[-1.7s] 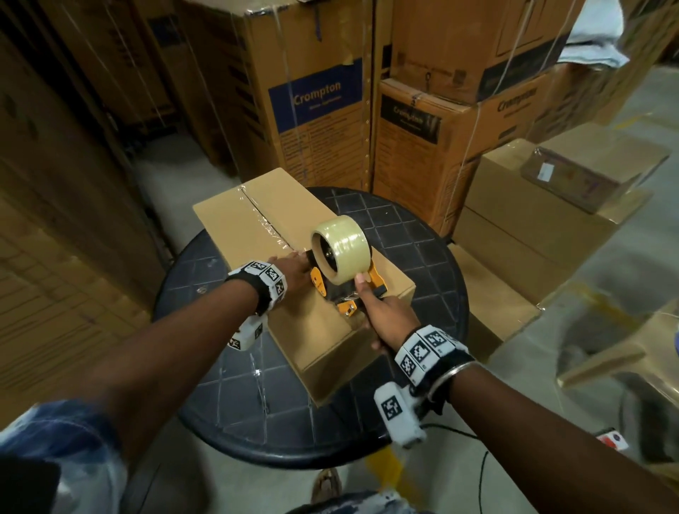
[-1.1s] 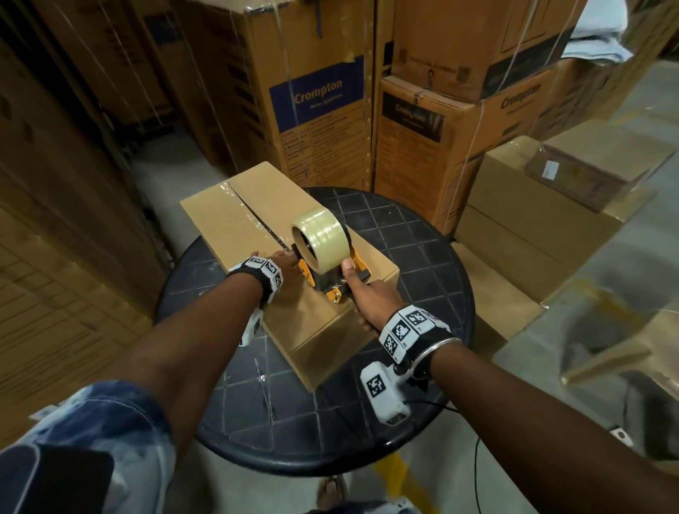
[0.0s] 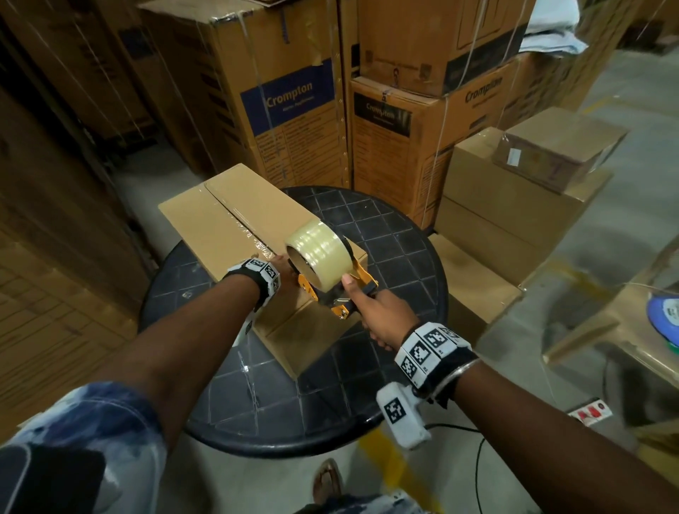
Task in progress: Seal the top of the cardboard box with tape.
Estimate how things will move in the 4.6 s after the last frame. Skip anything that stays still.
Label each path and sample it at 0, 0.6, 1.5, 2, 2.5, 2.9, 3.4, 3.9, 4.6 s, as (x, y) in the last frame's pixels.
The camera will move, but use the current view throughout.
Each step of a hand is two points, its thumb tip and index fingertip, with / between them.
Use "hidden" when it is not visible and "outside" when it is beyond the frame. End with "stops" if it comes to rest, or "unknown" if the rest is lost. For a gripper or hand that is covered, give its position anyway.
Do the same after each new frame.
long plain cardboard box: (258, 246) (265, 248) (277, 252) stops
orange tape dispenser with clear tape roll: (328, 274) (344, 287) (366, 309) (375, 321) (376, 322) (385, 329) (379, 334) (375, 329) (401, 339)
left hand: (287, 275)/(282, 261) (305, 287)/(308, 269) (328, 290)/(326, 271) (327, 288)/(327, 266) (329, 289)/(325, 266) (329, 288)/(326, 267) (345, 304)/(357, 279) (343, 297)/(342, 255) (336, 307)/(342, 300)
right hand: (346, 275)/(359, 320) (359, 293)/(365, 330) (388, 315)/(380, 351) (401, 325)/(388, 357) (400, 331)/(394, 363) (416, 341)/(399, 366) (404, 346)/(396, 368) (400, 341)/(391, 369) (418, 345)/(411, 369)

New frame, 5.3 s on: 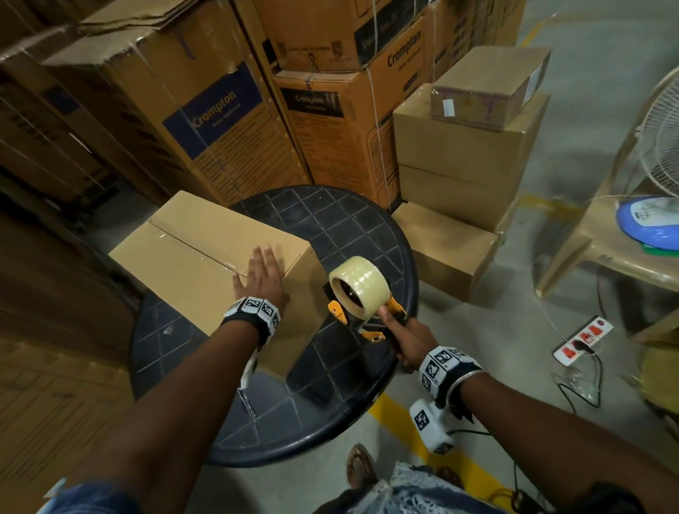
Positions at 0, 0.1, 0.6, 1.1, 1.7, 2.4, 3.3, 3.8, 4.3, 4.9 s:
long plain cardboard box: (221, 268) (220, 268) (216, 270) (230, 280) (221, 285) (235, 290) (233, 280) stops
orange tape dispenser with clear tape roll: (363, 304) (363, 302) (353, 284) (311, 272) (256, 287) (178, 302) (141, 296) (133, 305) (136, 311) (134, 330)
left hand: (286, 294)/(265, 251) (289, 292)/(253, 263) (289, 306)/(260, 271) (286, 332)/(256, 291) (246, 329)/(170, 368) (194, 342)/(137, 337) (124, 348)/(139, 341) (123, 358)/(139, 351) (134, 359)/(137, 358) (102, 366)/(106, 366)
right hand: (378, 305)/(383, 339) (379, 303)/(384, 340) (367, 285)/(368, 322) (326, 272)/(338, 320) (270, 280)/(298, 331) (186, 290)/(232, 329) (157, 280)/(202, 325) (151, 288)/(197, 332) (152, 293)/(202, 336) (141, 318)/(204, 347)

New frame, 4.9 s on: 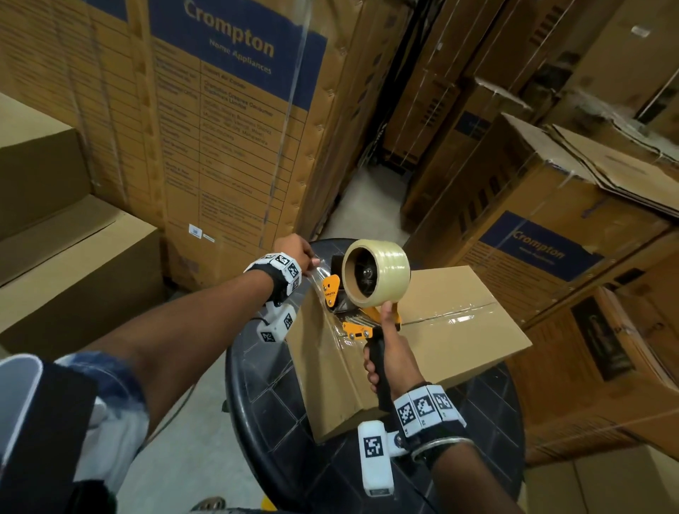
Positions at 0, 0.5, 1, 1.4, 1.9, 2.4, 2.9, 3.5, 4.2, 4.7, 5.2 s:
long plain cardboard box: (403, 336) (403, 336) (403, 336) (403, 336) (403, 336) (409, 336) (414, 332) (414, 334) (414, 337) (424, 345) (423, 345)
orange tape dispenser with clear tape roll: (370, 295) (360, 298) (358, 300) (358, 299) (355, 301) (377, 340) (378, 336) (378, 333) (383, 344) (396, 384) (397, 379)
left hand: (315, 260)/(316, 262) (310, 267)/(311, 268) (317, 275)/(312, 280) (322, 274)/(318, 281) (321, 277)/(308, 289) (323, 273)/(320, 282) (306, 274)/(323, 286) (322, 282)/(316, 274) (331, 319)/(335, 310) (337, 335)/(343, 316) (339, 349)/(349, 341)
right hand: (386, 301)/(365, 356) (374, 304)/(353, 359) (370, 304)/(352, 359) (370, 304)/(353, 361) (370, 305)/(353, 362) (390, 350)/(375, 409) (391, 346)/(373, 402) (394, 341)/(373, 398) (398, 355)/(378, 409) (415, 399)/(395, 450) (414, 391)/(393, 446)

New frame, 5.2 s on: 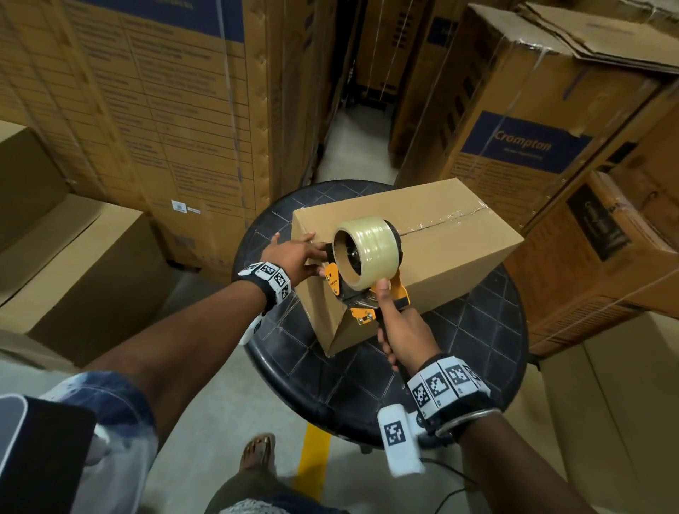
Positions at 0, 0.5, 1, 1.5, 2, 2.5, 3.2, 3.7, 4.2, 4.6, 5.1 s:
long plain cardboard box: (405, 254) (407, 250) (408, 249) (408, 235) (411, 235) (413, 236) (435, 245) (444, 255) (450, 255) (455, 258) (443, 249)
orange tape dispenser with clear tape roll: (366, 274) (373, 293) (374, 296) (383, 285) (397, 313) (398, 322) (408, 331) (410, 351) (400, 345) stops
left hand: (322, 271)/(332, 263) (324, 264)/(334, 260) (333, 283)/(344, 262) (343, 269)/(346, 232) (346, 267)/(348, 230) (355, 289)/(369, 253) (369, 304)/(384, 286) (371, 300)/(379, 303) (366, 306)/(375, 310) stops
right hand: (378, 277)/(376, 334) (391, 300)/(388, 355) (389, 303)/(383, 353) (400, 294)/(394, 343) (413, 325)/(403, 367) (414, 337)/(400, 373) (428, 347)/(403, 383) (430, 373)/(418, 398) (422, 363)/(400, 391) (421, 362)/(398, 389) (416, 360)/(405, 389)

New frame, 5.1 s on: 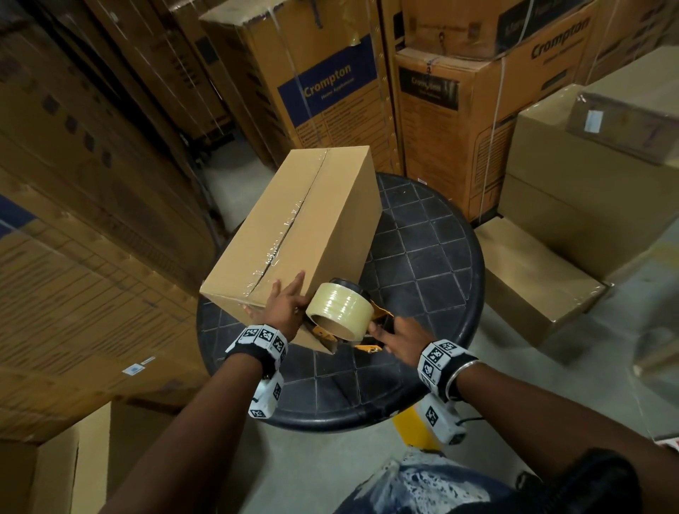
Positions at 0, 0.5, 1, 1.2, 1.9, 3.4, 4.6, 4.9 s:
long plain cardboard box: (297, 236) (296, 240) (296, 242) (297, 243) (300, 243) (298, 249) (331, 275) (331, 275)
orange tape dispenser with clear tape roll: (346, 320) (350, 311) (357, 295) (357, 294) (349, 289) (326, 281) (295, 253) (320, 212)
left hand: (305, 315)/(321, 310) (311, 310)/(319, 302) (308, 305)/(300, 263) (310, 296)/(301, 266) (308, 319)/(296, 272) (286, 325)/(284, 293) (247, 270)/(257, 276) (281, 225)/(293, 238)
right hand: (363, 323)/(383, 346) (365, 314)/(387, 336) (373, 305)/(388, 327) (374, 303)/(386, 328) (365, 296)/(375, 328) (341, 285)/(348, 326) (310, 253)/(322, 296) (339, 205)/(339, 253)

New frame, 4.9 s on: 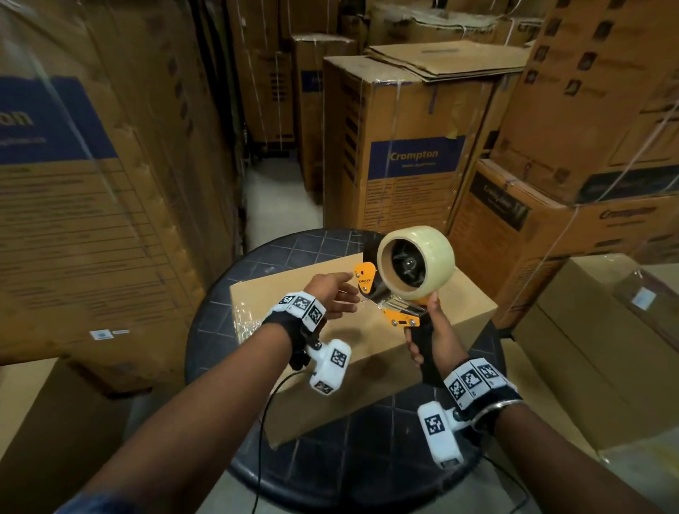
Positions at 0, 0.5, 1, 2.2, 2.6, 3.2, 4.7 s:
orange tape dispenser with clear tape roll: (407, 282) (467, 244) (485, 238) (494, 228) (484, 228) (476, 230) (505, 248)
left hand: (354, 273)/(360, 291) (405, 257)/(415, 259) (426, 253)/(433, 255) (439, 231)/(430, 233) (428, 234)/(417, 232) (422, 233)/(415, 237) (438, 253)/(437, 248)
right hand: (436, 287)/(404, 328) (496, 246)/(461, 287) (513, 240)/(475, 280) (516, 225)/(496, 275) (502, 226)/(489, 274) (491, 227)/(478, 272) (525, 246)/(511, 295)

